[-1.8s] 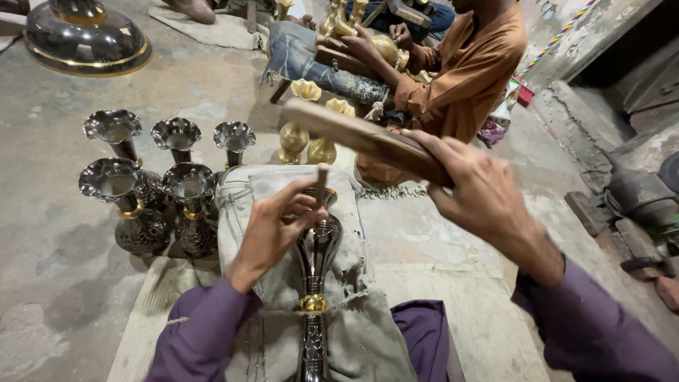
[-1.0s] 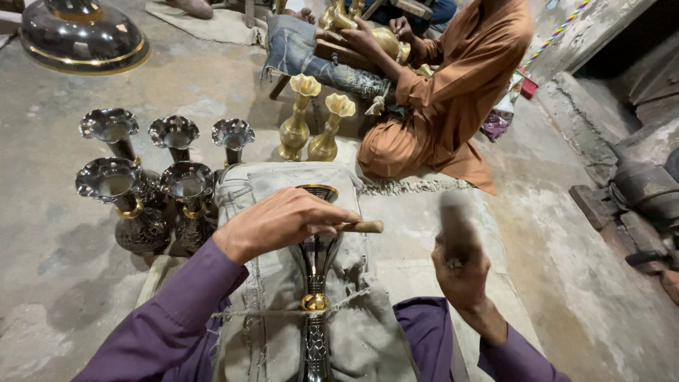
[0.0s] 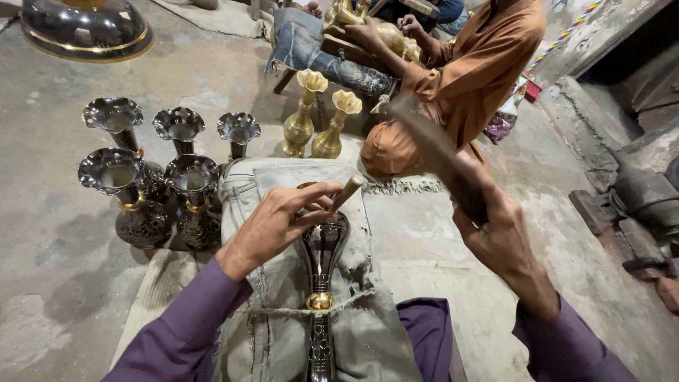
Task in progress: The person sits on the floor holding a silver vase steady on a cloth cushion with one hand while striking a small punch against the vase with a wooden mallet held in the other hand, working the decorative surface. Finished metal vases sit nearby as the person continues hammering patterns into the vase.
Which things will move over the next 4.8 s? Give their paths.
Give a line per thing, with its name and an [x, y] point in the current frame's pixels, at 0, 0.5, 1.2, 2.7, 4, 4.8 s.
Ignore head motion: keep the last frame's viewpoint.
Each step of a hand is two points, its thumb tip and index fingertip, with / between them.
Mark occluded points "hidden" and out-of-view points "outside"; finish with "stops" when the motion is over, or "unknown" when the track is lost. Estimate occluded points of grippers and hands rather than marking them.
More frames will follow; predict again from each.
wooden mallet stick: [448, 168] [410, 127] [387, 144] [469, 266] [479, 279] [422, 286]
small engraving punch: [342, 198] [322, 190] [305, 199] [361, 235] [353, 234] [302, 196]
left hand: [331, 219]/[346, 187] [322, 214]/[320, 180] [317, 218]/[304, 189] [341, 234]/[371, 224] [323, 232]/[364, 220] [302, 214]/[313, 188]
right hand: [456, 202]/[465, 155] [443, 175]/[432, 107] [419, 150]/[367, 112] [438, 274]/[450, 258] [447, 282]/[462, 266] [416, 324]/[412, 295]

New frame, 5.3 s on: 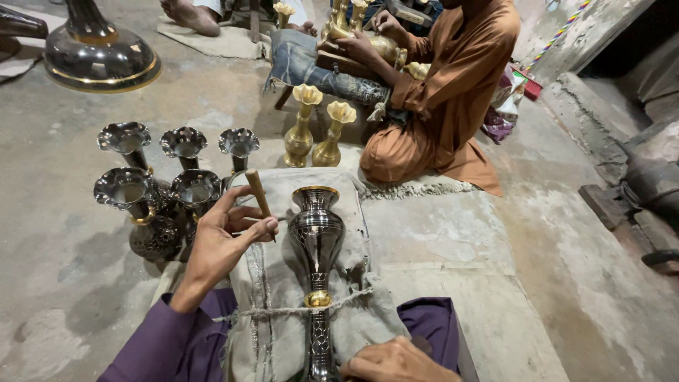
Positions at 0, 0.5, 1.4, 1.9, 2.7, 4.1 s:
wooden mallet stick: [418, 348] [346, 376] [423, 248] [408, 266] [411, 209] [361, 171]
small engraving punch: [261, 202] [304, 202] [356, 234] [356, 237] [331, 210] [294, 220]
left hand: [269, 222]/[259, 188] [306, 226]/[306, 188] [342, 245]/[360, 224] [339, 245]/[362, 229] [326, 228]/[332, 194] [305, 235]/[289, 202]
right hand: [359, 378]/[353, 368] [373, 376]/[363, 363] [401, 292]/[419, 276] [406, 296]/[416, 279] [448, 244]/[445, 199] [426, 195]/[410, 169]

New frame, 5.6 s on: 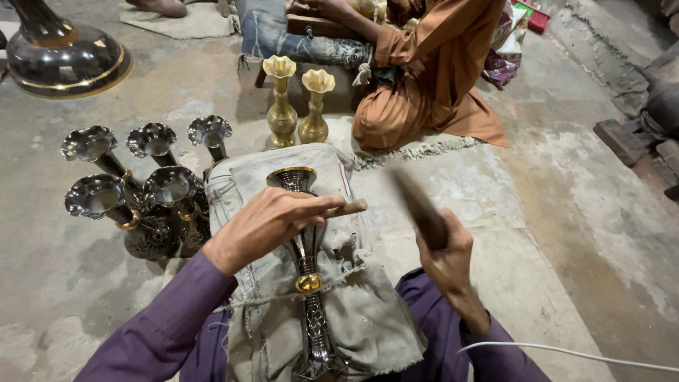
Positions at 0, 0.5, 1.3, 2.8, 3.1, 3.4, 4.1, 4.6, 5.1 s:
wooden mallet stick: [421, 210] [412, 229] [431, 237] [361, 137] [360, 153] [337, 137] [404, 202] [435, 182] [437, 210]
small engraving punch: [339, 211] [346, 223] [341, 222] [297, 203] [293, 202] [285, 204] [319, 203] [322, 207] [330, 215]
left hand: [324, 220]/[346, 196] [329, 226]/[353, 210] [322, 230]/[348, 210] [299, 217]/[292, 188] [299, 218]/[291, 190] [295, 216]/[284, 189] [313, 219]/[317, 186] [316, 222]/[324, 191] [320, 223]/[339, 202]
right hand: [418, 228]/[424, 217] [419, 238]/[423, 225] [419, 240]/[423, 225] [413, 162]/[395, 119] [406, 160]/[381, 134] [413, 165]/[379, 137] [436, 212]/[415, 186] [436, 212]/[437, 192] [431, 226]/[432, 205]

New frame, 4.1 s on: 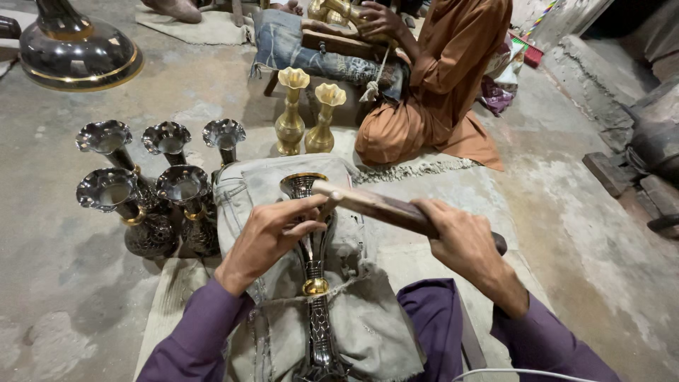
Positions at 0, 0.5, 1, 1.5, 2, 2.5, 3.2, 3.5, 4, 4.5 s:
wooden mallet stick: [405, 216] [438, 198] [438, 225] [420, 241] [437, 237] [416, 165] [361, 166] [341, 157] [393, 184] [404, 179]
small engraving punch: [325, 211] [328, 215] [335, 224] [338, 231] [340, 233] [319, 215] [293, 215] [290, 213] [318, 210] [321, 214]
left hand: [318, 227]/[325, 194] [321, 230]/[330, 200] [324, 231]/[345, 212] [325, 242]/[345, 218] [324, 241]/[342, 226] [315, 230]/[316, 201] [302, 228]/[289, 205] [302, 227]/[288, 206] [316, 230]/[314, 198] [316, 231]/[317, 200]
right hand: [436, 228]/[417, 201] [437, 227]/[439, 208] [431, 241]/[433, 221] [436, 242]/[438, 224] [440, 230]/[440, 213] [435, 200]/[431, 168] [396, 161]/[357, 140] [383, 154]/[345, 130] [414, 199]/[390, 161] [428, 199]/[420, 162]

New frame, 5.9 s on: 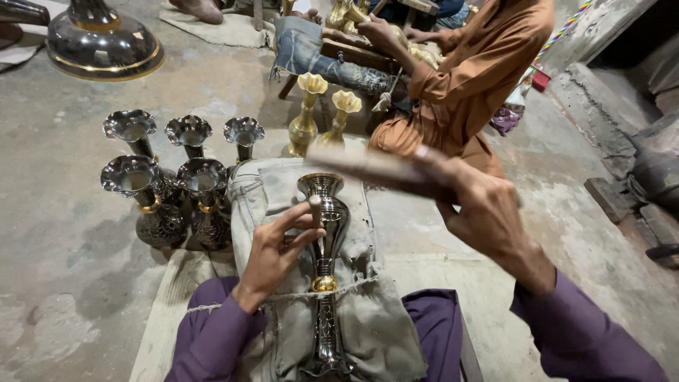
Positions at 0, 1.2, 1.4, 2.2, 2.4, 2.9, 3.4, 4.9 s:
wooden mallet stick: [403, 176] [379, 165] [384, 163] [403, 180] [406, 183] [413, 191] [414, 210] [351, 148]
small engraving punch: [316, 216] [300, 211] [314, 211] [318, 212] [321, 212] [330, 209] [338, 228] [296, 217]
left hand: [317, 233]/[318, 201] [313, 231]/[298, 204] [321, 231]/[314, 199] [321, 230]/[318, 198] [322, 230]/[317, 198] [324, 233]/[329, 203] [332, 243]/[345, 213] [310, 233]/[294, 210]
right hand: [440, 196]/[426, 156] [395, 156]/[352, 133] [417, 173]/[380, 139] [424, 182]/[395, 152] [424, 188]/[398, 155] [432, 201]/[409, 161] [436, 222]/[427, 189] [389, 165]/[348, 124]

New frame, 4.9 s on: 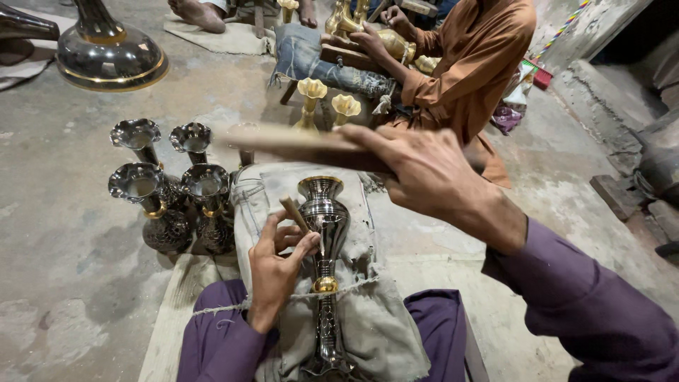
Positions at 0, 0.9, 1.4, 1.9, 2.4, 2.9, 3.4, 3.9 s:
wooden mallet stick: [350, 151] [396, 172] [394, 176] [412, 187] [436, 222] [441, 200] [397, 146] [320, 143]
small engraving punch: [298, 220] [313, 212] [323, 212] [332, 216] [350, 233] [343, 232] [318, 220] [298, 225]
left hand: [312, 235]/[296, 213] [322, 234]/[313, 205] [327, 235]/[321, 205] [326, 240]/[328, 207] [340, 250]/[352, 222] [330, 249]/[344, 220] [324, 245]/[315, 212] [313, 242]/[297, 216]
right hand: [388, 166]/[346, 127] [420, 183]/[388, 144] [425, 195]/[392, 149] [426, 213]/[414, 167] [437, 239]/[447, 206] [439, 232]/[441, 198] [426, 200]/[410, 152] [380, 168]/[341, 130]

